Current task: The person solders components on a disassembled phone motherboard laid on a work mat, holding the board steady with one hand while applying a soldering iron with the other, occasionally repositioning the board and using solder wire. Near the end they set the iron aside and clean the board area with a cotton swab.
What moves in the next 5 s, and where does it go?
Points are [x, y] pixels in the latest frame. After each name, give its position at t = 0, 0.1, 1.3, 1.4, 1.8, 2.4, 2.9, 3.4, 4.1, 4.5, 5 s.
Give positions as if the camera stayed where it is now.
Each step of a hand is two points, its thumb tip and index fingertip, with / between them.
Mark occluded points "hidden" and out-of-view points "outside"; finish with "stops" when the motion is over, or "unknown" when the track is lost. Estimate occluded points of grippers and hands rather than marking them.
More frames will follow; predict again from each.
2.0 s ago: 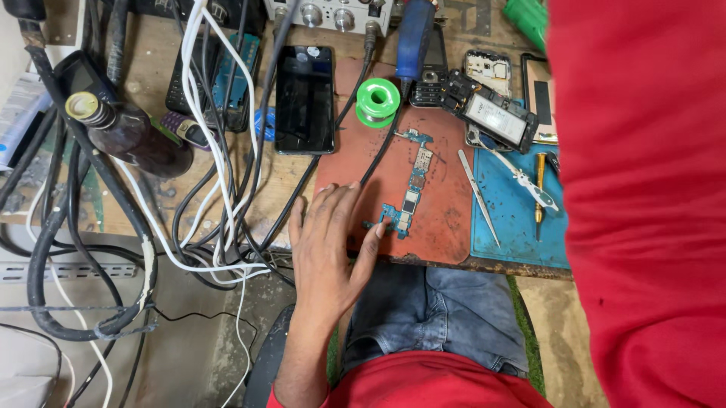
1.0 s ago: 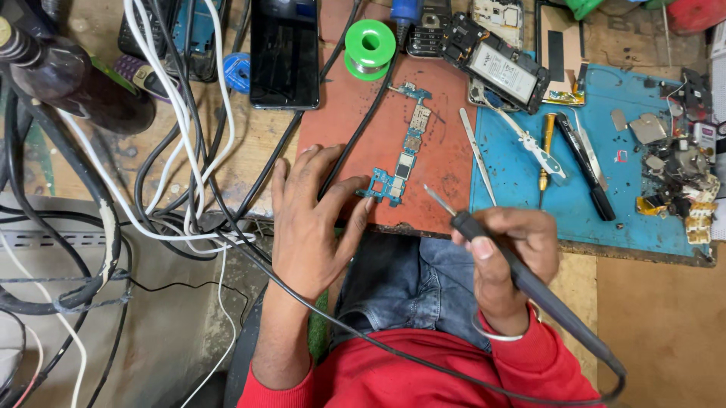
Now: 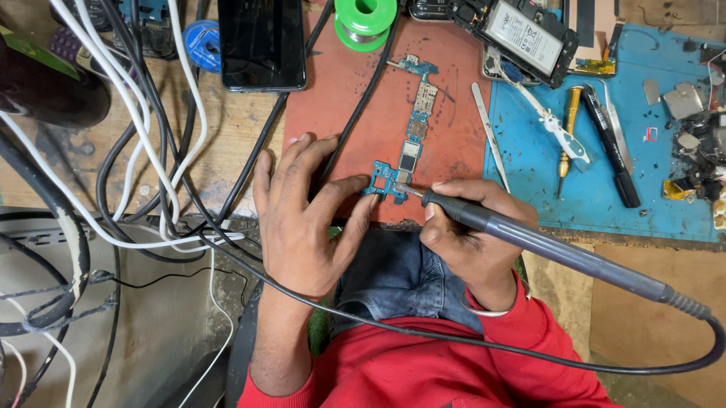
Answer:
grey corded soldering iron: [547, 247] [546, 247] [513, 266] [516, 269] [509, 287] [517, 290] [519, 291] [523, 295] [543, 238] [515, 208] [512, 201]
left hand: [371, 200]/[359, 182] [371, 200]/[359, 182] [377, 210]/[367, 190] [379, 212]/[368, 192] [374, 217]/[363, 197] stops
right hand: [424, 221]/[444, 186] [423, 222]/[443, 186] [445, 211]/[465, 190] [447, 214]/[464, 194] [419, 237]/[442, 206] [418, 242]/[442, 211] [419, 243]/[444, 212] [425, 240]/[449, 214] [467, 166]/[500, 156] [469, 165]/[487, 134] [469, 159]/[486, 130]

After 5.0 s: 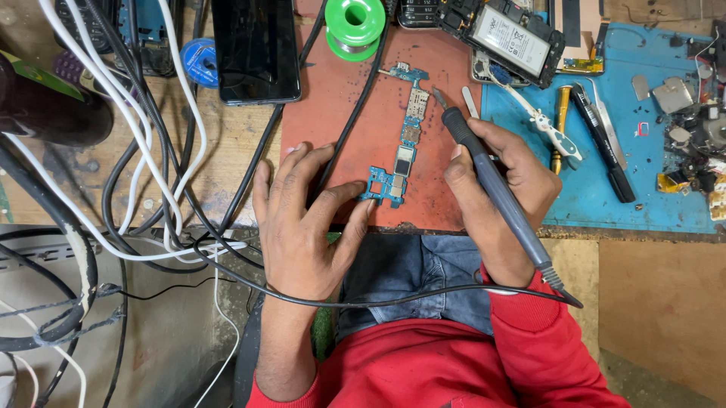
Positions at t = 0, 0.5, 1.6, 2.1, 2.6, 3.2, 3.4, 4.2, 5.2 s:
grey corded soldering iron: [500, 190] [501, 194] [501, 194] [502, 194] [503, 195] [490, 258] [495, 269] [508, 230] [508, 245]
right hand: [458, 152]/[473, 123] [458, 153]/[474, 125] [459, 154]/[473, 126] [458, 155]/[474, 127] [460, 154]/[476, 125] [442, 229]/[451, 196] [437, 254]/[447, 215] [481, 189]/[494, 159] [434, 215]/[450, 184]

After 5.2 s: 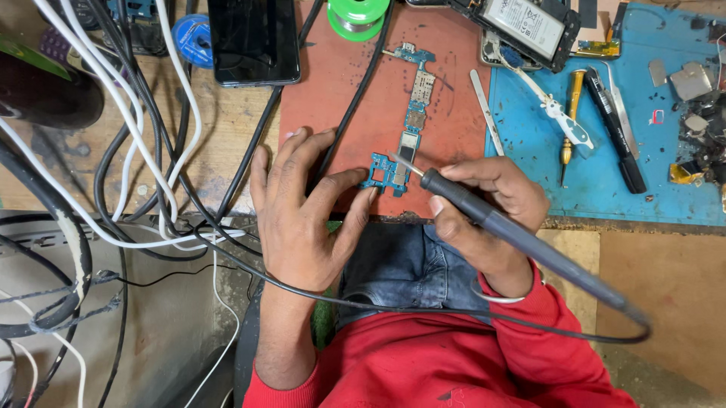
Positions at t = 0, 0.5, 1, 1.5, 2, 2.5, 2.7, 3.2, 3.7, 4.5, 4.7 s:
grey corded soldering iron: [516, 235] [538, 240] [536, 235] [536, 233] [536, 234] [539, 237] [538, 237] [527, 238] [552, 243] [547, 245] [545, 244]
right hand: [440, 204]/[456, 172] [436, 205]/[451, 185] [435, 201]/[450, 181] [434, 202]/[451, 180] [435, 202]/[451, 180] [435, 207]/[451, 186] [437, 207]/[451, 188] [462, 189]/[474, 172] [429, 210]/[440, 189] [417, 210]/[431, 183] [416, 210]/[430, 183]

